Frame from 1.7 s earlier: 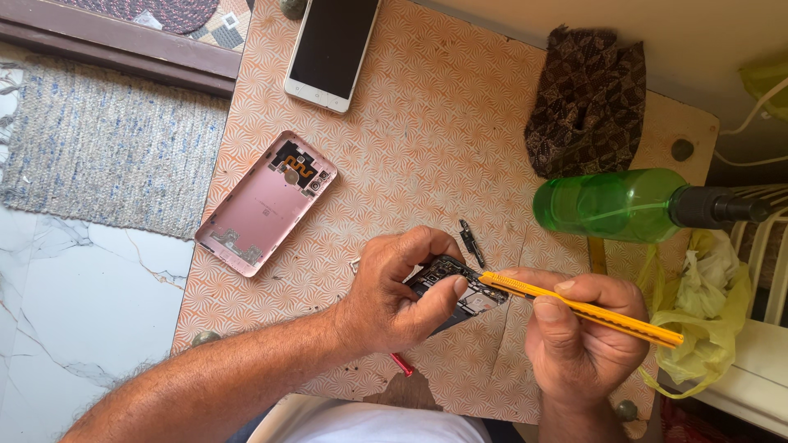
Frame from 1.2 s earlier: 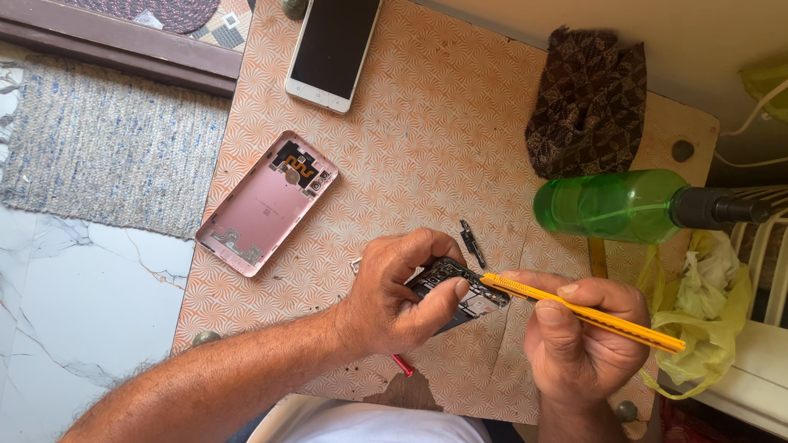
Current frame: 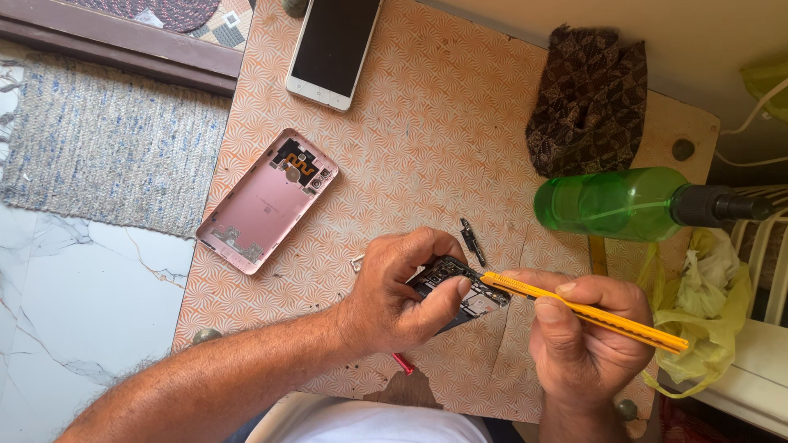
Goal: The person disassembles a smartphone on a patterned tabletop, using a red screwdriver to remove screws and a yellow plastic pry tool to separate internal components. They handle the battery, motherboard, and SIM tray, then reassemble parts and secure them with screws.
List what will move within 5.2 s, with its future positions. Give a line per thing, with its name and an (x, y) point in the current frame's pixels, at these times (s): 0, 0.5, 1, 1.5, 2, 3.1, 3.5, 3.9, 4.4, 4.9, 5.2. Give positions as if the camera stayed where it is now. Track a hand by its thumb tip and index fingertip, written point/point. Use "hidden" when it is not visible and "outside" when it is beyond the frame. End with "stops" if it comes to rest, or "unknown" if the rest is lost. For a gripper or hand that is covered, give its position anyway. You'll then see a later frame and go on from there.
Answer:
opened smartphone with exposed battery and motherboard: (458, 297) (463, 297) (465, 302) (462, 307) (451, 305) (447, 310) (447, 313) (450, 310) (441, 314) stops
yellow plastic pry tool: (584, 311) (585, 311) (659, 341) (528, 371) (498, 356) (496, 350) (495, 350) (510, 348) (485, 352) (500, 344) (514, 337)
right hand: (550, 304)/(567, 294) (551, 304)/(571, 293) (631, 335)/(636, 312) (480, 324)/(502, 294) (467, 304)/(479, 285) (467, 295)/(476, 276) (468, 298)/(476, 283) (472, 296)/(492, 272) (467, 296)/(472, 275) (470, 292)/(479, 273) (475, 291)/(483, 275)

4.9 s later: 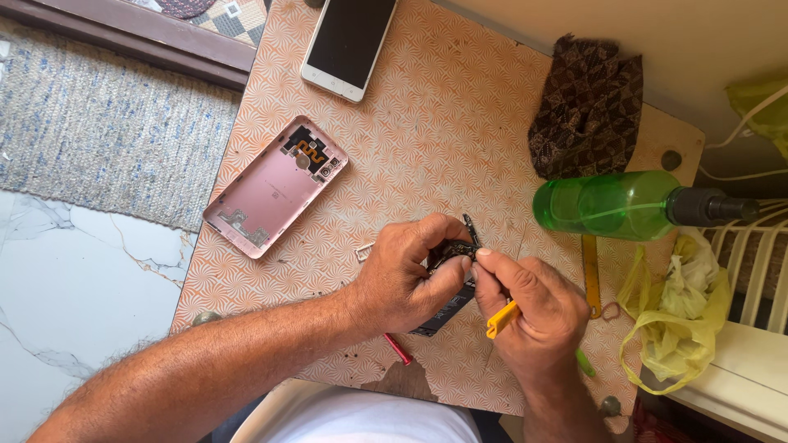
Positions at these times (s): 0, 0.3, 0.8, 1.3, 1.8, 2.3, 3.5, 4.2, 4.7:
yellow plastic pry tool: (505, 317) (519, 310) (508, 297) (507, 291) (498, 295) (514, 293) (541, 248) (538, 250) (529, 260)
right hand: (476, 269)/(487, 250) (482, 268)/(492, 251) (478, 265)/(487, 249) (476, 258)/(483, 247) (470, 256)/(478, 248) (475, 258)/(481, 242) (487, 255)/(486, 243) (489, 254)/(484, 246) (483, 251)/(482, 248)

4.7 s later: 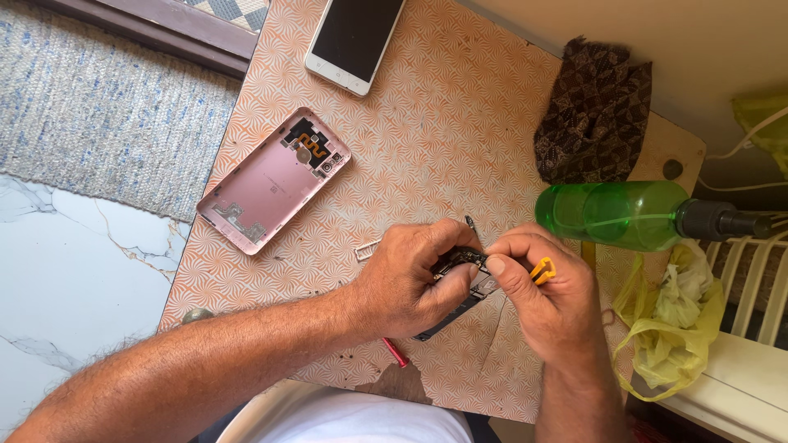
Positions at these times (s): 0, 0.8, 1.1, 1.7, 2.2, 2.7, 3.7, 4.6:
opened smartphone with exposed battery and motherboard: (458, 293) (468, 296) (472, 298) (479, 299) (474, 301) (475, 302) (475, 306) (475, 312)
yellow plastic pry tool: (540, 273) (570, 283) (571, 292) (573, 300) (561, 297) (555, 299) (560, 300) (556, 306)
left hand: (466, 273)/(473, 252) (483, 272)/(489, 255) (482, 279)/(488, 257) (480, 287)/(490, 267) (479, 288)/(490, 269) (477, 288)/(488, 267) (488, 290)/(485, 270) (479, 289)/(479, 275)
right hand: (493, 262)/(492, 258) (504, 284)/(505, 260) (503, 289)/(505, 266) (504, 291)/(506, 278) (497, 289)/(503, 275) (497, 283)/(504, 273) (493, 294)/(498, 272) (488, 295)/(493, 278)

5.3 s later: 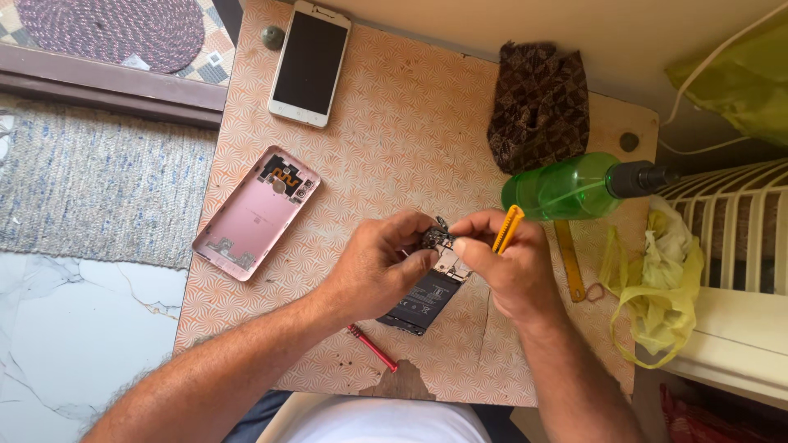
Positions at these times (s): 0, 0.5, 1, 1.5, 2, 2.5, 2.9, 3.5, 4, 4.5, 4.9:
opened smartphone with exposed battery and motherboard: (431, 283) (426, 292) (419, 292) (422, 294) (422, 292) (418, 292) (413, 290) (390, 250) (395, 252) (426, 277) (427, 272)
yellow plastic pry tool: (506, 231) (488, 236) (515, 252) (535, 270) (542, 280) (549, 290) (549, 290) (549, 290) (549, 290) (549, 290) hidden
small black motherboard cover piece: (441, 223) (441, 223) (441, 223) (441, 223) (441, 223) (441, 223) (441, 223) (439, 236) (465, 225) (473, 232) (484, 225)
left hand: (433, 256)/(438, 243) (430, 265)/(432, 247) (430, 277)/(435, 254) (430, 274)/(437, 247) (429, 272)/(436, 245) (431, 279)/(433, 256) (428, 273)/(434, 252) (398, 219)/(395, 208) (401, 222)/(403, 206) (432, 259)/(438, 238) (433, 250)/(442, 236)
right hand: (460, 246)/(457, 233) (441, 241)/(444, 243) (466, 256)/(459, 241) (523, 281)/(538, 276) (480, 268)/(472, 249) (450, 249)/(443, 244) (451, 244)/(441, 239) (444, 248)/(449, 239) (472, 236)/(477, 228) (479, 245)/(483, 228) (491, 241)/(496, 221)

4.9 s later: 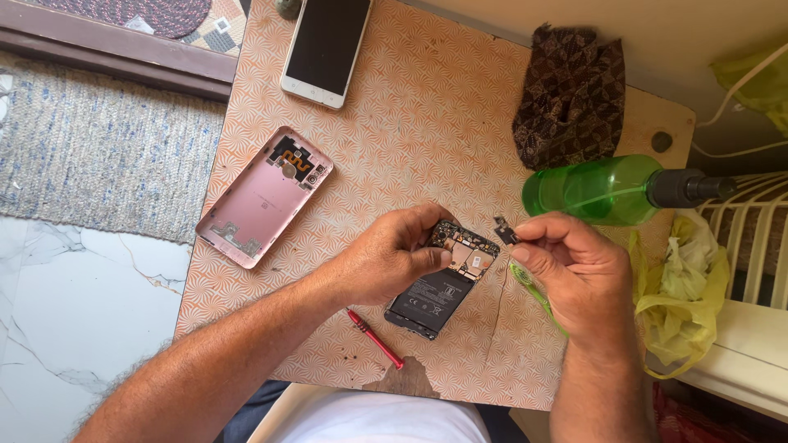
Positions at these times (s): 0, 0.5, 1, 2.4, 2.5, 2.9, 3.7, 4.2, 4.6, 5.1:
opened smartphone with exposed battery and motherboard: (443, 279) (439, 280) (438, 281) (451, 277) (451, 277) (450, 277) (453, 276) (467, 273) (469, 277) (458, 301)
small black motherboard cover piece: (507, 233) (468, 240) (461, 237) (467, 242) (467, 243) (472, 246) (469, 246) (478, 256) (478, 259) (474, 250)
left hand: (452, 257)/(461, 241) (449, 257)/(461, 243) (448, 246)/(462, 243) (456, 260)/(466, 249) (463, 256)/(467, 249) (464, 241)/(463, 245) (470, 243)/(465, 244) (468, 252)/(470, 246) stops
right hand: (515, 252)/(523, 230) (484, 256)/(482, 238) (483, 251)/(481, 234) (493, 257)/(488, 239) (493, 257)/(489, 240) (495, 269)/(486, 241) (501, 257)/(488, 251) (500, 285)/(496, 254) (505, 275)/(497, 263) (517, 272)/(515, 254)

